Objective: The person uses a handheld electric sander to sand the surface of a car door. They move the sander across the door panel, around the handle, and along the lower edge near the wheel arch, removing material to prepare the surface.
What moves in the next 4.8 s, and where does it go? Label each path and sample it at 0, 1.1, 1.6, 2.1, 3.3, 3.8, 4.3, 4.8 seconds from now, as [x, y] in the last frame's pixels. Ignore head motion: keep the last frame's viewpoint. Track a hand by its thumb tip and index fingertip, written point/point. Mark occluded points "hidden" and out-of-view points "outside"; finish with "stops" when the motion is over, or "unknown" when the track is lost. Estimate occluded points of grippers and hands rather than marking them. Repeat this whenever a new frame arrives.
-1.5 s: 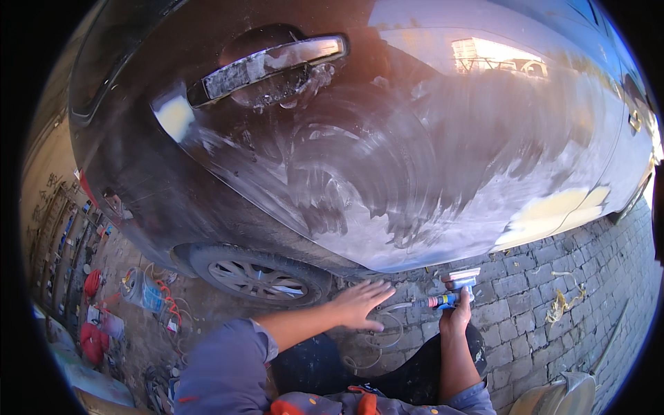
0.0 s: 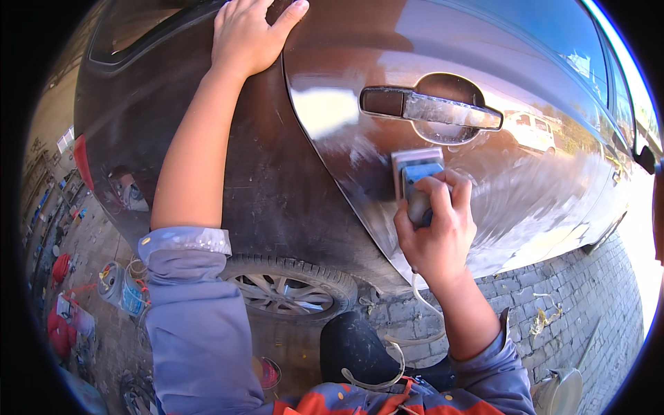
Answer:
blue and grey handheld sander: [419, 185] [406, 157] [375, 164] [350, 165] [442, 180] [390, 215] [392, 175] [405, 157]
left hand: [298, 7]/outside outside outside outside outside outside outside outside
right hand: [408, 207]/[419, 186] [395, 170]/[414, 151] [360, 184]/[375, 163] [341, 196]/[344, 174] [428, 193]/[443, 181] [381, 239]/[383, 228] [384, 202]/[391, 186] [389, 190]/[399, 170]

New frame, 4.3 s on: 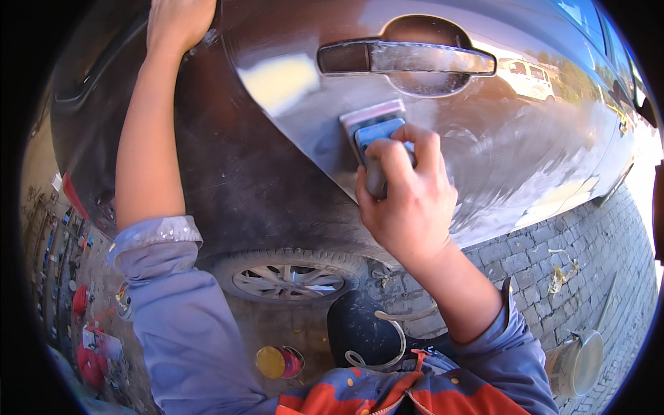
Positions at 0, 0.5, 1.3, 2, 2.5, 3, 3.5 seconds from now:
blue and grey handheld sander: [378, 143] [389, 120] [487, 123] [522, 109] [526, 92] [515, 89] [521, 119]
right hand: [373, 175]/[377, 155] [376, 160]/[383, 136] [480, 141]/[498, 122] [517, 118]/[532, 104] [524, 97]/[539, 83] [512, 98]/[526, 81] [514, 130]/[530, 119]

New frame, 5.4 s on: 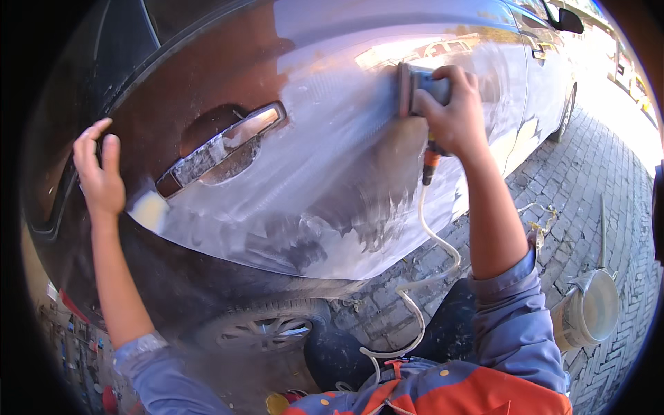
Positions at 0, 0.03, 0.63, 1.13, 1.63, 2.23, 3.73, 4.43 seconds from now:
blue and grey handheld sander: [425, 91] [413, 94] [451, 71] [349, 80] [319, 85] [418, 73] [416, 70] [434, 69]
left hand: [96, 140]/[95, 124] [125, 143]/[118, 126] [248, 149]/[212, 143] [255, 144]/[219, 146] [255, 144]/[220, 145] [251, 144]/[214, 144] [233, 152]/[200, 149] [245, 147]/[209, 146]
right hand: [415, 94]/[431, 78] [403, 97]/[420, 82] [445, 67]/[457, 58] [349, 82]/[365, 64] [321, 82]/[340, 62] [415, 75]/[430, 62] [419, 83]/[427, 68] [432, 70]/[442, 57]

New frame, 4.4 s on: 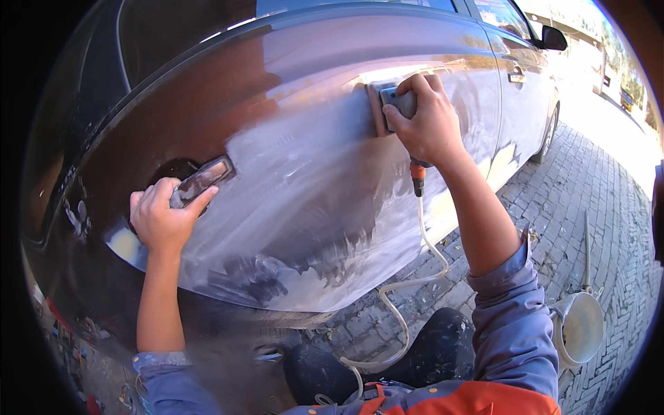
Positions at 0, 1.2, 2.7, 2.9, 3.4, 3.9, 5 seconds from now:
blue and grey handheld sander: [394, 106] [255, 196] [412, 155] [327, 203] [290, 232] [446, 163] [246, 296]
left hand: [210, 189]/[178, 188] [214, 183]/[190, 179] [194, 175]/[185, 183] [192, 176]/[184, 184] [190, 178]/[184, 181] [187, 176]/[178, 180] [202, 179]/[191, 174]
right hand: [392, 107]/[404, 92] [256, 212]/[256, 194] [399, 159]/[418, 149] [318, 215]/[330, 205] [292, 250]/[294, 245] [437, 164]/[451, 157] [251, 311]/[240, 307]

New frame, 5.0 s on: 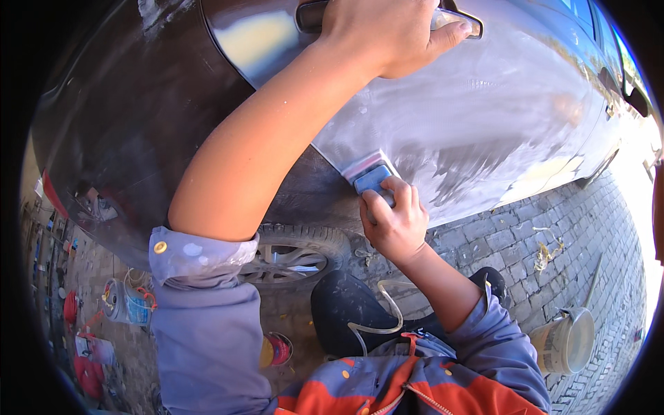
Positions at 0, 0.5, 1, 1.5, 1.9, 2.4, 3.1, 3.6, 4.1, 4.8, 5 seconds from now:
blue and grey handheld sander: [373, 181] [363, 165] [534, 119] [555, 102] [553, 90] [576, 110] [576, 104] [579, 128] [523, 115] [500, 141] [495, 155]
left hand: [458, 24]/[415, 12] [455, 26]/[415, 15] [418, 17]/[392, 12] [385, 7]/[358, 9] [358, 3]/[332, 10] outside/[314, 15] outside/[314, 15] outside/[310, 13] outside/[311, 8] outside/[318, 10] outside/[313, 9]
right hand: [368, 202]/[363, 192] [357, 188]/[359, 181] [528, 120]/[540, 117] [555, 101]/[563, 99] [548, 95]/[557, 92] [578, 110]/[582, 108] [577, 103]/[582, 102] [578, 124]/[582, 125] [516, 133]/[526, 130] [490, 158]/[502, 154] [486, 168]/[499, 165]

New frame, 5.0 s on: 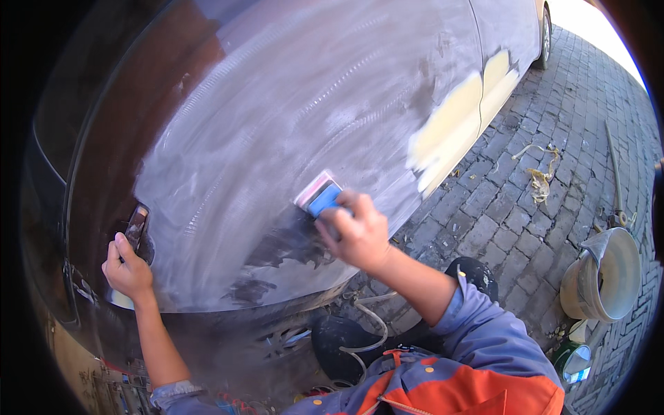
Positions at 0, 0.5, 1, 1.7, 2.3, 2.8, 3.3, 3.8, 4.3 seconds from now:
blue and grey handheld sander: [325, 200] [309, 228] [390, 198] [286, 235] [257, 284] [283, 277] [318, 267] [334, 264] [342, 277]
left hand: [120, 234]/[128, 242] [117, 229]/[127, 243] [117, 227]/[127, 241] [127, 226]/[130, 231] [131, 222]/[129, 226] [133, 221]/[126, 218] [130, 217]/[126, 221] [127, 216]/[124, 219] [126, 215]/[120, 217]
right hand: [325, 221]/[331, 212] [307, 247]/[312, 240] [379, 204]/[394, 196] [287, 251]/[288, 245] [261, 303]/[256, 299] [285, 290]/[283, 289] [312, 278]/[323, 268] [329, 270]/[341, 260] [337, 284]/[348, 275]

